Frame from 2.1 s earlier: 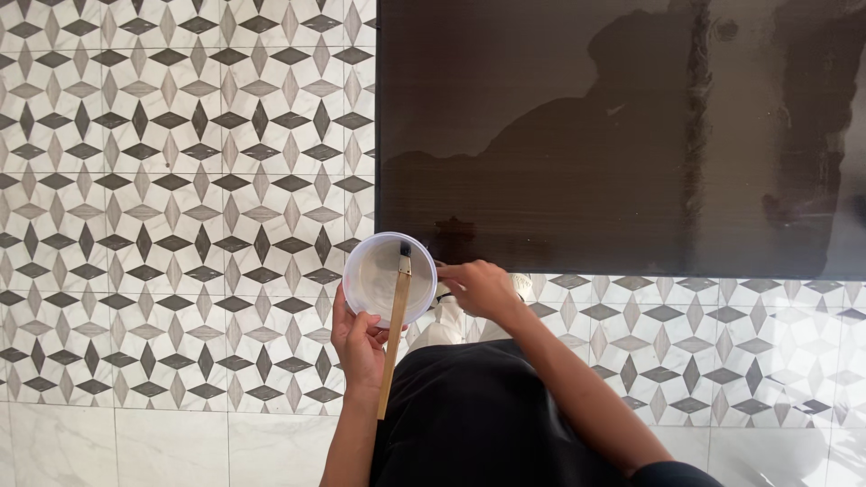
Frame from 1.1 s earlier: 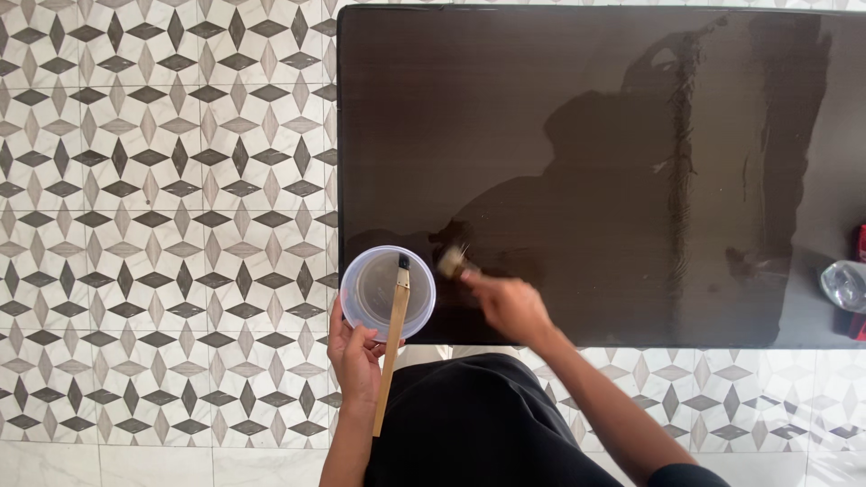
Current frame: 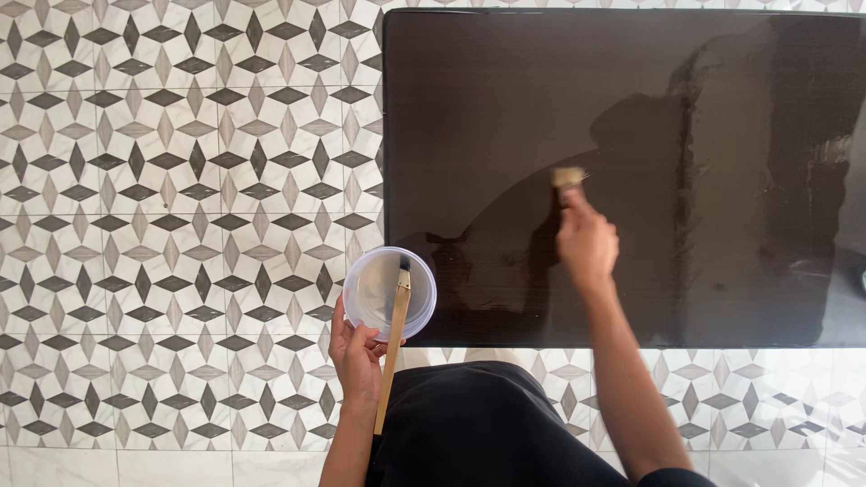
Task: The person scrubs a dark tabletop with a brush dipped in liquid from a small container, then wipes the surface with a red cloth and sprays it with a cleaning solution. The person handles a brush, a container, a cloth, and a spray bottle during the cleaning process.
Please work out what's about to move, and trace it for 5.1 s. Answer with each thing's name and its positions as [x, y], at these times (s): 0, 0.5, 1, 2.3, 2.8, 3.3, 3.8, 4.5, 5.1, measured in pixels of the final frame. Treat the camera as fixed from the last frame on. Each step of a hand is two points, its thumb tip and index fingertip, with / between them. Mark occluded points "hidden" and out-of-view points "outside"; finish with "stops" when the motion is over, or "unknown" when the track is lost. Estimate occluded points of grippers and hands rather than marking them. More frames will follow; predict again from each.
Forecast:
round clear plastic container: [390, 294] [387, 286] [401, 281] [416, 278] [418, 276] [421, 271] [417, 279] [403, 275] [398, 277]
long wooden brush with black bristles: [394, 344] [388, 334] [397, 328] [412, 326] [416, 324] [423, 321] [419, 330] [403, 327] [397, 327]
short brush with pale bristles: [571, 188] [548, 205] [505, 195] [573, 179] [531, 195] [481, 225] [505, 176] [452, 218] [450, 202]
left hand: [370, 330]/[348, 290] [367, 318]/[346, 279] [376, 312]/[360, 271] [389, 310]/[375, 268] [393, 309]/[377, 269] [401, 306]/[379, 266] [395, 313]/[370, 277] [377, 310]/[356, 274] [372, 312]/[355, 271]
right hand: [567, 212]/[568, 192] [548, 230]/[547, 210] [521, 219]/[508, 196] [575, 199]/[574, 181] [545, 225]/[535, 201] [503, 247]/[489, 229] [519, 207]/[506, 191] [474, 240]/[463, 220] [469, 219]/[455, 202]

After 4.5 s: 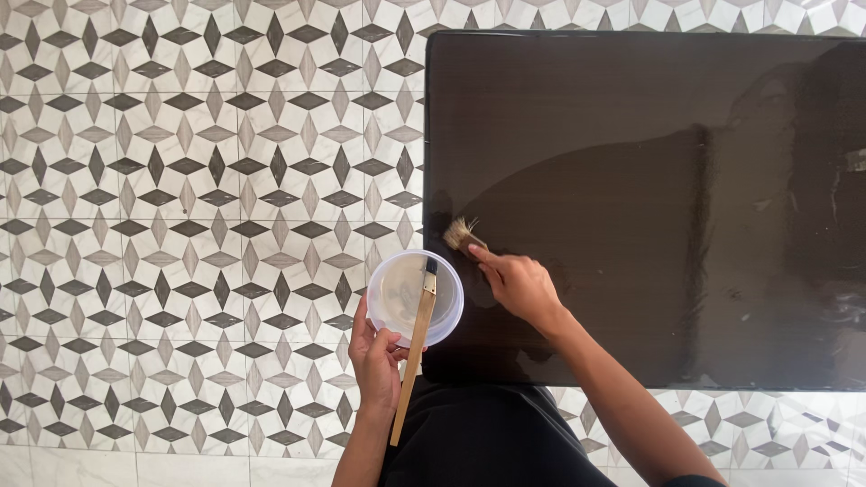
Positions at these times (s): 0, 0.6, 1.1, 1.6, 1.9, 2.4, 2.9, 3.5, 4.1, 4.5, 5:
round clear plastic container: [415, 298] [410, 299] [409, 297] [449, 271] [472, 265] [420, 273] [444, 273] [461, 270] [471, 253] stops
long wooden brush with black bristles: [414, 350] [408, 350] [405, 348] [440, 324] [471, 322] [424, 328] [445, 329] [460, 325] [472, 309] stops
short brush with pale bristles: [467, 241] [466, 225] [455, 230] [464, 271] [478, 251] [540, 200] [540, 212] [530, 199] [571, 156] [565, 181] [662, 107]
left hand: [389, 333]/[369, 293] [384, 334]/[367, 290] [384, 329]/[369, 285] [421, 300]/[409, 253] [447, 298]/[436, 249] [396, 309]/[378, 263] [417, 303]/[402, 259] [434, 302]/[419, 254] [446, 287]/[429, 240] [451, 280]/[435, 235] [449, 281]/[435, 232]
right hand: [488, 264]/[478, 243] [484, 243]/[471, 226] [475, 253]/[462, 236] [488, 296]/[473, 278] [492, 274]/[484, 255] [550, 221]/[543, 203] [554, 239]/[546, 221] [549, 226]/[539, 206] [584, 190]/[575, 168] [580, 209]/[570, 189] [657, 130]/[661, 110]

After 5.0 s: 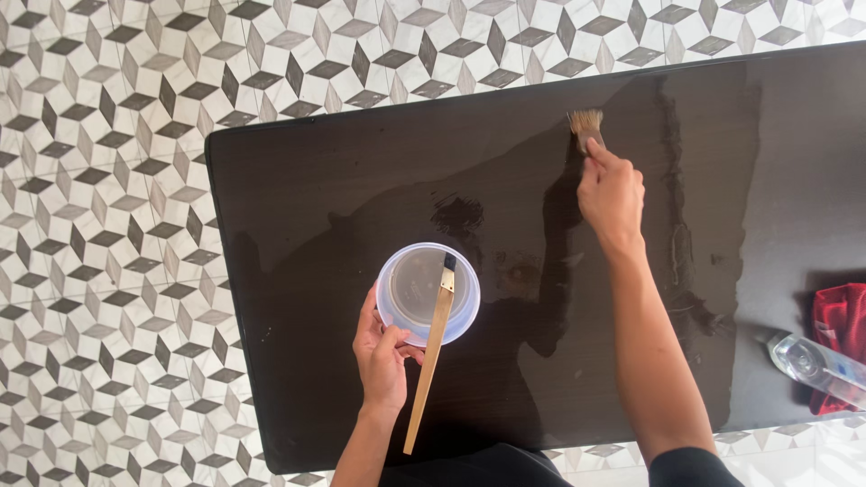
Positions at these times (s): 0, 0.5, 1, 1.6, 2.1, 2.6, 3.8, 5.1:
round clear plastic container: [428, 294] [430, 296] [435, 296] [421, 300] [416, 302] [418, 303] [405, 313] [399, 312]
long wooden brush with black bristles: [432, 352] [434, 353] [437, 353] [428, 358] [423, 360] [424, 361] [415, 372] [406, 369]
short brush with pale bristles: [589, 135] [616, 107] [579, 115] [505, 152] [470, 142] [456, 134] [521, 148] [462, 201]
left hand: [402, 331]/[385, 281] [405, 330]/[387, 282] [409, 331]/[391, 281] [397, 337]/[376, 291] [392, 341]/[374, 293] [393, 341]/[374, 293] [383, 353]/[362, 305] [374, 349]/[355, 302]
right hand: [588, 158]/[589, 138] [614, 128]/[614, 109] [583, 139]/[581, 117] [526, 179]/[518, 161] [494, 162]/[482, 145] [478, 156]/[466, 141] [535, 173]/[531, 157] [488, 221]/[472, 204]

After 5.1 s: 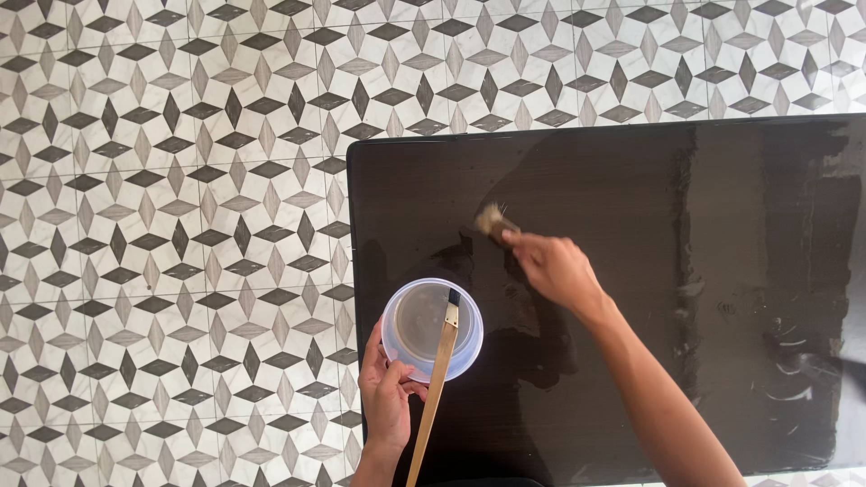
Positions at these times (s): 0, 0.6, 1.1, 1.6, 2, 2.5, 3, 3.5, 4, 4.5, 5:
short brush with pale bristles: [499, 227] [493, 273] [495, 272] [490, 262] [462, 259] [454, 254] [437, 204] [451, 226] [442, 211] [500, 188] [526, 202]
left hand: [406, 365]/[388, 317] [394, 366]/[375, 319] [402, 375]/[382, 329] [398, 377]/[378, 333] [404, 375]/[383, 332] [403, 378]/[384, 333] [398, 377]/[376, 332] [393, 376]/[372, 329] [396, 372]/[378, 323] [400, 370]/[383, 321] [416, 365]/[398, 314]
right hand: [524, 249]/[509, 231] [519, 292]/[505, 273] [528, 285]/[507, 267] [523, 267]/[498, 255] [489, 266]/[471, 259] [478, 257]/[459, 249] [468, 215]/[449, 205] [482, 226]/[462, 216] [476, 222]/[458, 204] [514, 222]/[499, 198] [535, 232]/[522, 205]

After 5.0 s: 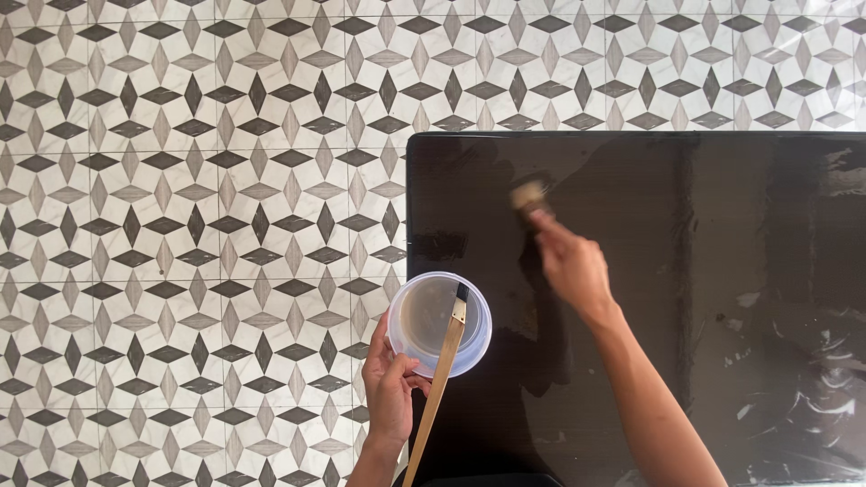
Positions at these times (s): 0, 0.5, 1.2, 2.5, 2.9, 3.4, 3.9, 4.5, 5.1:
round clear plastic container: [440, 325] [452, 322] [451, 325] [444, 326] [444, 327] [447, 332] [440, 379] [414, 435] [427, 447]
long wooden brush with black bristles: [438, 384] [450, 383] [450, 384] [443, 382] [444, 385] [448, 390] [440, 437] outside outside
short brush with pale bristles: [533, 206] [505, 231] [566, 160] [545, 154] [492, 164] [560, 261] [514, 349] [528, 341] [558, 368]
left hand: [412, 360]/[396, 308] [424, 360]/[408, 308] [424, 360]/[409, 310] [416, 361]/[399, 311] [416, 364]/[398, 314] [420, 369]/[401, 319] [416, 414]/[401, 364] [390, 479]/[373, 422] outside/[386, 433]
right hand: [540, 236]/[529, 208] [537, 249]/[523, 225] [565, 189]/[567, 164] [540, 183]/[546, 158] [498, 197]/[494, 169] [572, 291]/[566, 267] [543, 375]/[525, 345] [545, 373]/[531, 343] [562, 402]/[559, 376]

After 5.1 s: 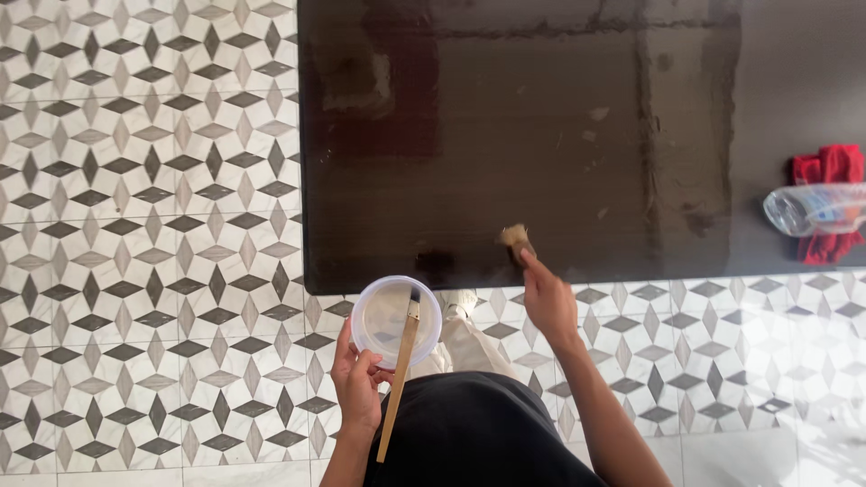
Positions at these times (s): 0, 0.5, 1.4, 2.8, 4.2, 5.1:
round clear plastic container: [396, 322] [397, 323] [439, 365] [477, 356] [482, 292] [470, 276]
long wooden brush with black bristles: [399, 373] [400, 374] [436, 420] [479, 408] [480, 345] [471, 328]
short brush with pale bristles: [518, 243] [475, 255] [578, 305] [517, 311] [640, 251] [509, 234]
left hand: [375, 356]/[356, 314] [375, 359]/[357, 317] [413, 400]/[397, 353] [457, 391]/[435, 344] [457, 323]/[442, 277] [449, 308]/[429, 263]
right hand: [524, 275]/[521, 252] [490, 285]/[480, 260] [583, 336]/[576, 310] [530, 348]/[522, 324] [636, 281]/[639, 257] [525, 264]/[516, 240]

